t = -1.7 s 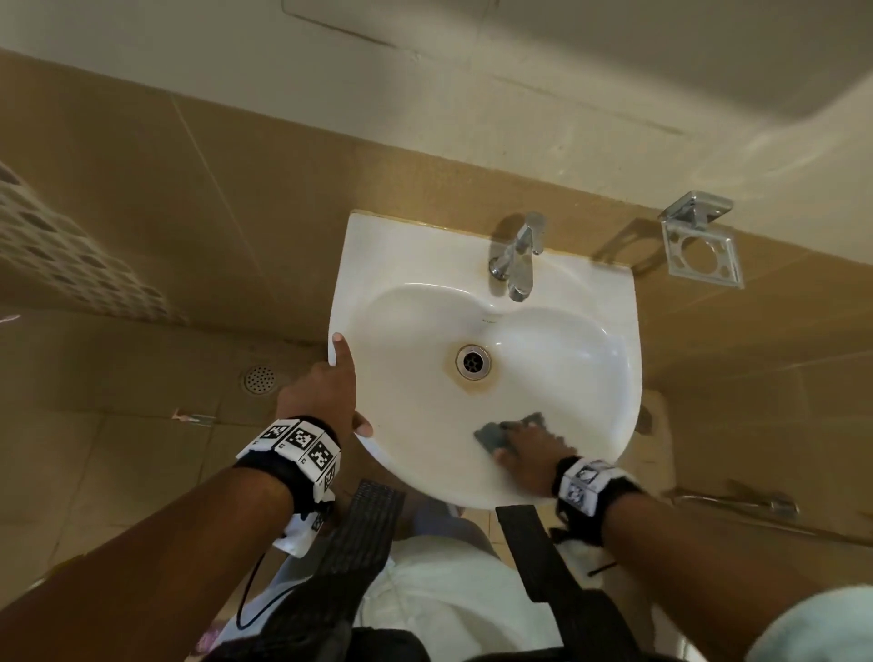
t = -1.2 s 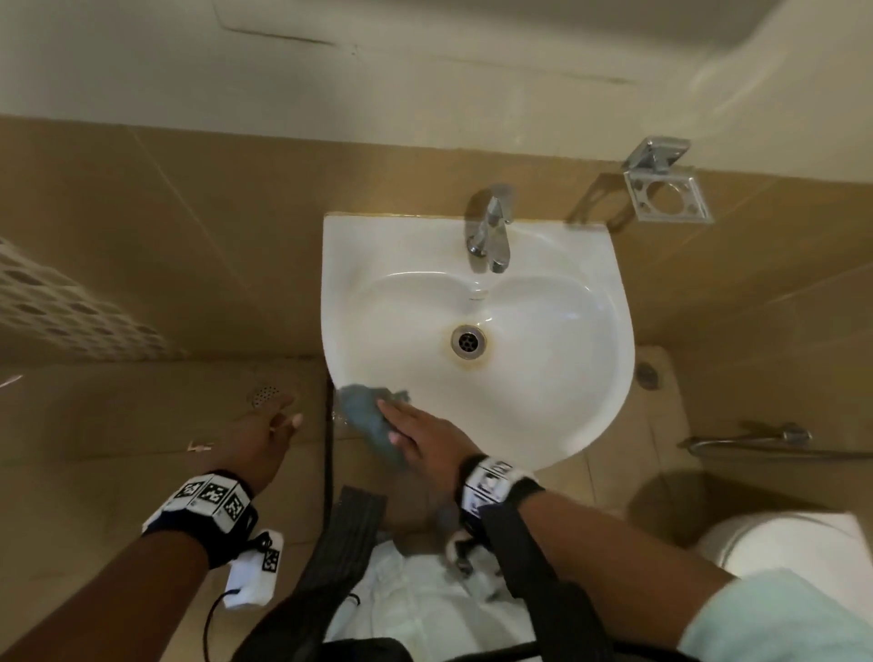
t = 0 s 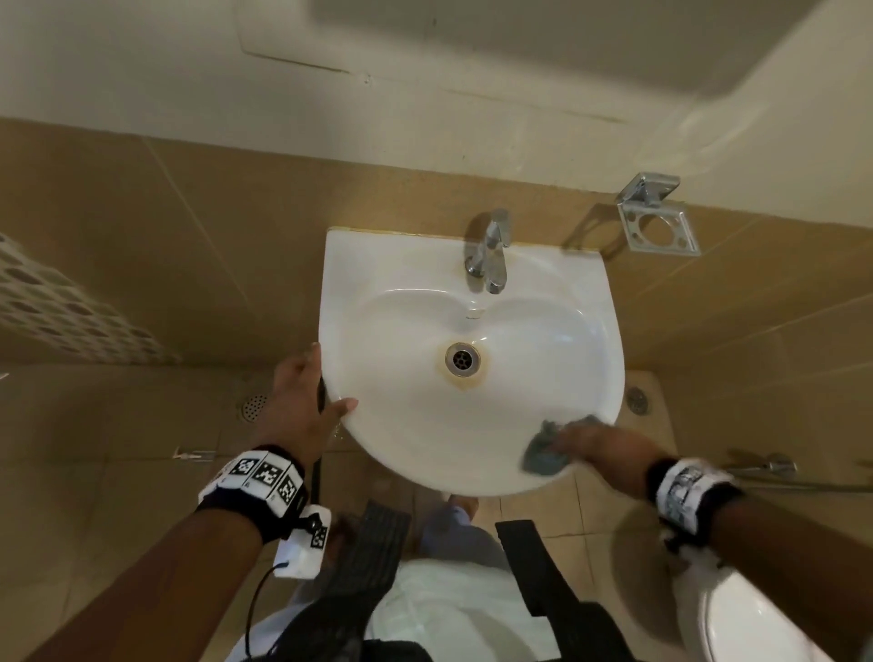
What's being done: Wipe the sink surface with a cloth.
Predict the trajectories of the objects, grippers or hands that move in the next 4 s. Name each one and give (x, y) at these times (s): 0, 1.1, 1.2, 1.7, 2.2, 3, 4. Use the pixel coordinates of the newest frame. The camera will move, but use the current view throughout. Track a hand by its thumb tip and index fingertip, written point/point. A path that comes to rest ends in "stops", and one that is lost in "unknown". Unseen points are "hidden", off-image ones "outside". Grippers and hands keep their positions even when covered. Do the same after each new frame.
grey-green cloth: (550, 448) (494, 452) (567, 425) (528, 355) (416, 464) (393, 477) (543, 400)
left hand: (351, 400)/(316, 347) (350, 400)/(317, 335) (350, 401)/(317, 335) (348, 403)/(316, 338) (353, 400)/(317, 337) (352, 398)/(321, 335) (301, 457)/(269, 435)
right hand: (577, 458)/(547, 446) (521, 438)/(505, 444) (566, 407)/(560, 412) (532, 354)/(527, 347) (448, 476)/(425, 465) (411, 466)/(389, 460) (568, 404)/(549, 390)

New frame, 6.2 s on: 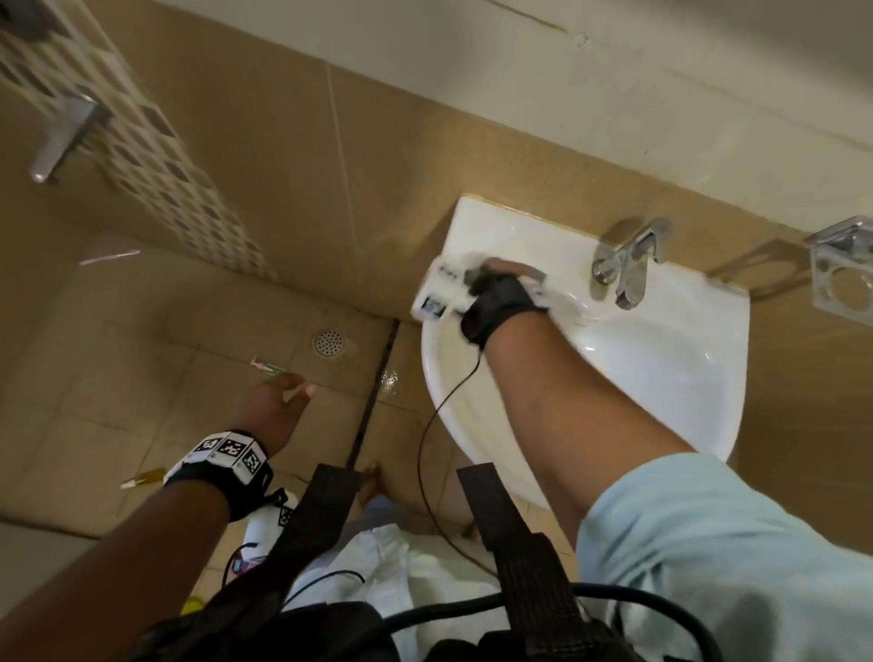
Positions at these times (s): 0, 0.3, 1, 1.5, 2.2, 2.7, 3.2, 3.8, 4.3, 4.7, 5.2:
grey-green cloth: hidden (444, 304) (627, 499) (709, 398) (505, 480) (534, 432) (642, 408) (800, 404) (826, 391) outside (868, 290)
left hand: (311, 388)/(303, 384) (343, 401)/(335, 397) (454, 411)/(445, 374) (498, 426)/(500, 398) (522, 377)/(519, 365) (514, 393)/(514, 386) (656, 385)/(627, 369) (829, 371)/(768, 293) (785, 324)/(819, 333) outside (850, 285)/(851, 263)
right hand: (455, 258)/(463, 258) (439, 332)/(431, 324) (678, 522)/(655, 524) (730, 435)/(702, 422) (531, 486)/(514, 452) (568, 419)/(542, 401) (677, 402)/(665, 385) (851, 411)/outside (871, 396)/outside outside outside

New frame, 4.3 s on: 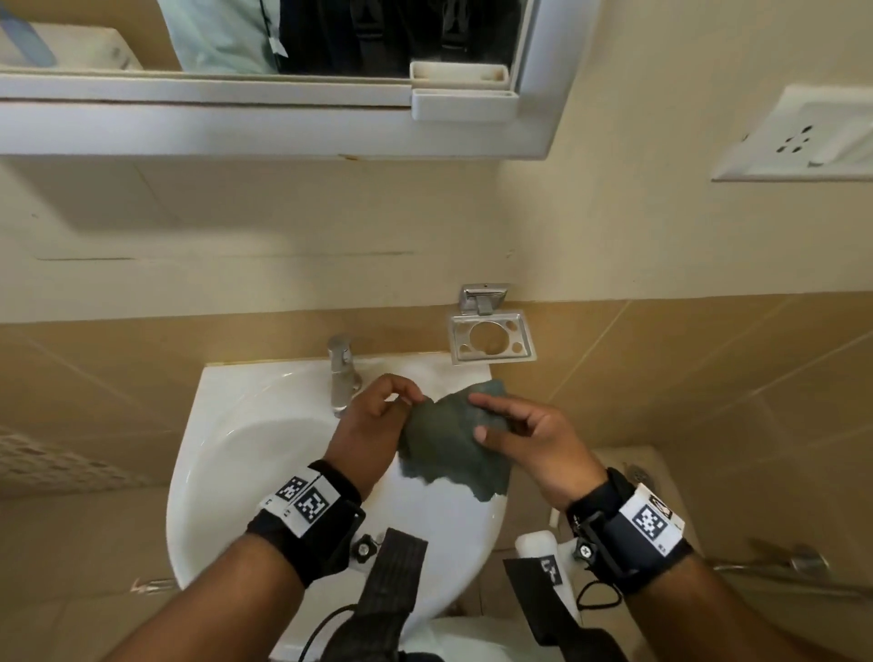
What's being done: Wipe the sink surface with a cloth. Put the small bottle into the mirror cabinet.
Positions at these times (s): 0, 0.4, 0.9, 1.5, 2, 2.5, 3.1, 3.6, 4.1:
grey-green cloth: (456, 440) (493, 348) (489, 336) (484, 341) stops
left hand: (404, 396)/(422, 396) (468, 341)/(461, 283) (459, 342)/(460, 324) (439, 361)/(444, 344) (352, 435)/(346, 405) (132, 660)/(128, 647) outside outside outside
right hand: (478, 433)/(473, 396) (519, 348)/(512, 288) (505, 343)/(511, 307) (522, 334)/(530, 297) (539, 378)/(549, 338) (337, 520)/(336, 517) outside outside outside

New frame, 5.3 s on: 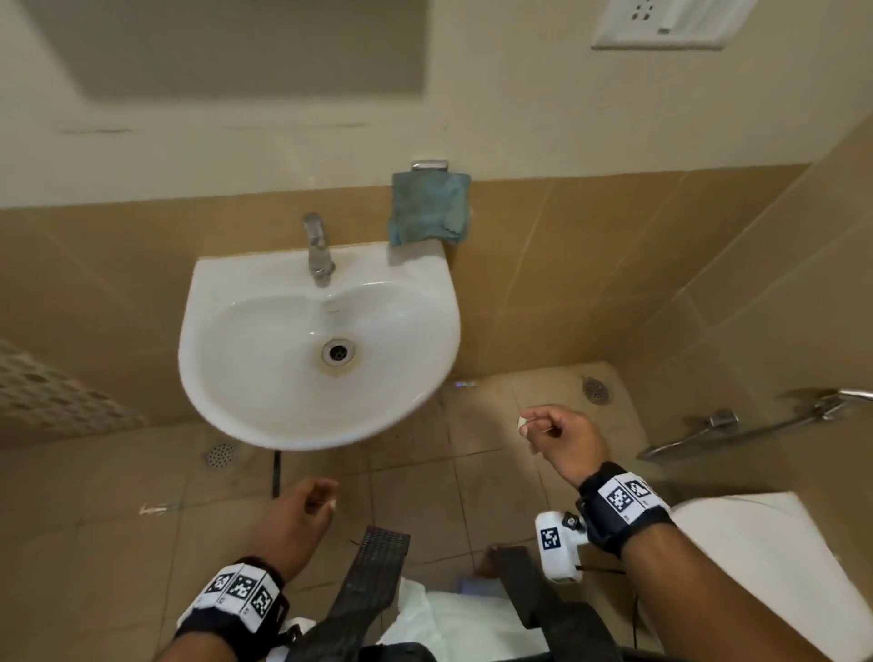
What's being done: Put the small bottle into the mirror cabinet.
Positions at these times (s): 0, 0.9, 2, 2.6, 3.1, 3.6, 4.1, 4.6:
small white bottle with blue cap: (524, 413) (524, 413) (521, 416) (510, 426) (505, 433) (548, 400) (623, 305) (630, 276)
small clear bottle with blue cap: (465, 384) (465, 384) (465, 384) (474, 385) (478, 408) (499, 413) (580, 285) (559, 237)
left hand: (332, 509)/(338, 493) (514, 391)/(516, 393) (476, 427)/(477, 429) (470, 388)/(468, 382) (479, 413)/(470, 405) (504, 417)/(498, 411) (589, 291)/(583, 285) (548, 227)/(553, 207)
right hand: (526, 430)/(522, 420) (571, 403)/(565, 401) (518, 416)/(526, 421) (509, 431)/(518, 432) (499, 438)/(511, 432) (539, 410)/(546, 396) (620, 306)/(612, 299) (630, 264)/(607, 244)

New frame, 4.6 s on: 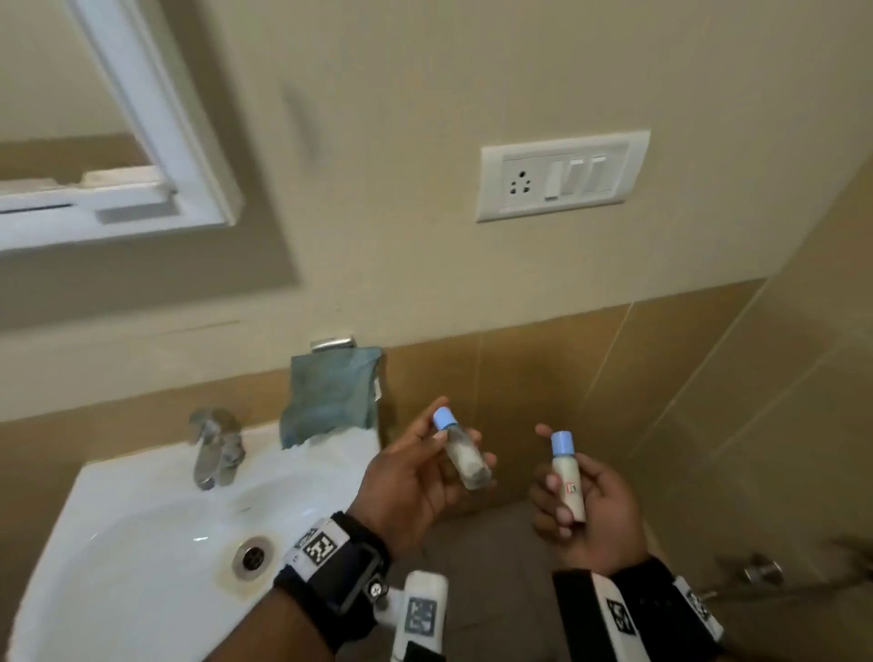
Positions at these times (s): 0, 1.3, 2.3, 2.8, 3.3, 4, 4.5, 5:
small white bottle with blue cap: (567, 476) (376, 517) outside outside outside outside outside outside
small clear bottle with blue cap: (461, 448) (156, 223) hidden hidden outside outside outside outside
mirrored cabinet door: (61, 96) outside hidden hidden outside stops
left hand: (447, 434)/(455, 401) (170, 256)/(138, 175) unknown
right hand: (567, 458)/(536, 431) (332, 466)/(303, 468) outside outside outside outside outside outside

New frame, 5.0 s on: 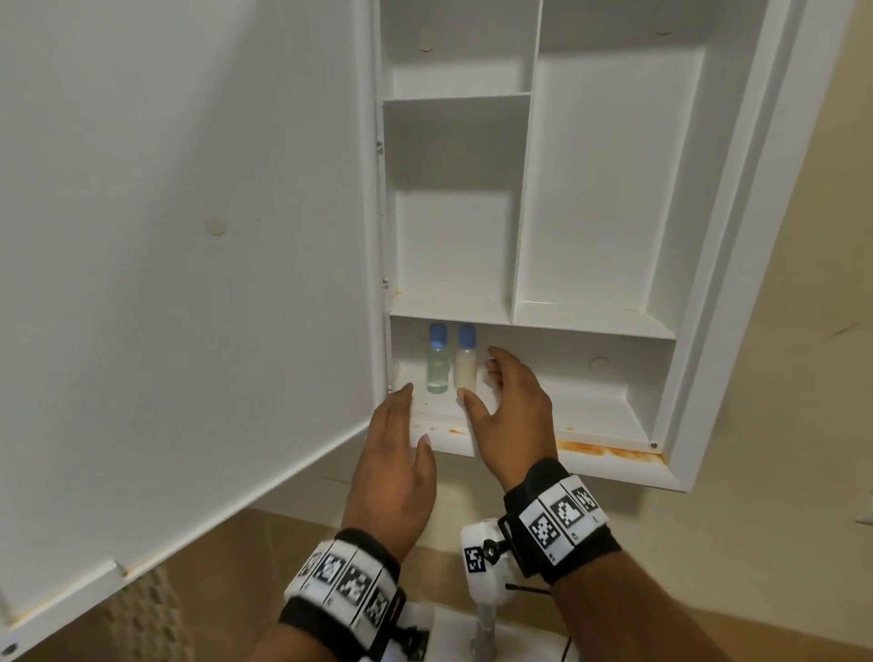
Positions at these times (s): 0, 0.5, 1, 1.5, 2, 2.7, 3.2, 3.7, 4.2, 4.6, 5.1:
mirrored cabinet door: (191, 266) (139, 214) (254, 205) (442, 179) (537, 192) (528, 209) (396, 362) (468, 276) (545, 185) (527, 191) (302, 250)
left hand: (425, 434)/(412, 386) (215, 554)/(216, 544) outside/(157, 619) outside outside/(411, 661) (415, 651)/(437, 603) outside outside (322, 645)/(344, 586) (551, 645)/(576, 589) outside/(224, 620)
right hand: (465, 391)/(491, 350) (423, 486)/(421, 484) outside/(66, 603) outside (665, 462)/(694, 462) (670, 434)/(704, 460) outside outside (613, 460)/(623, 437) (628, 531)/(638, 510) outside

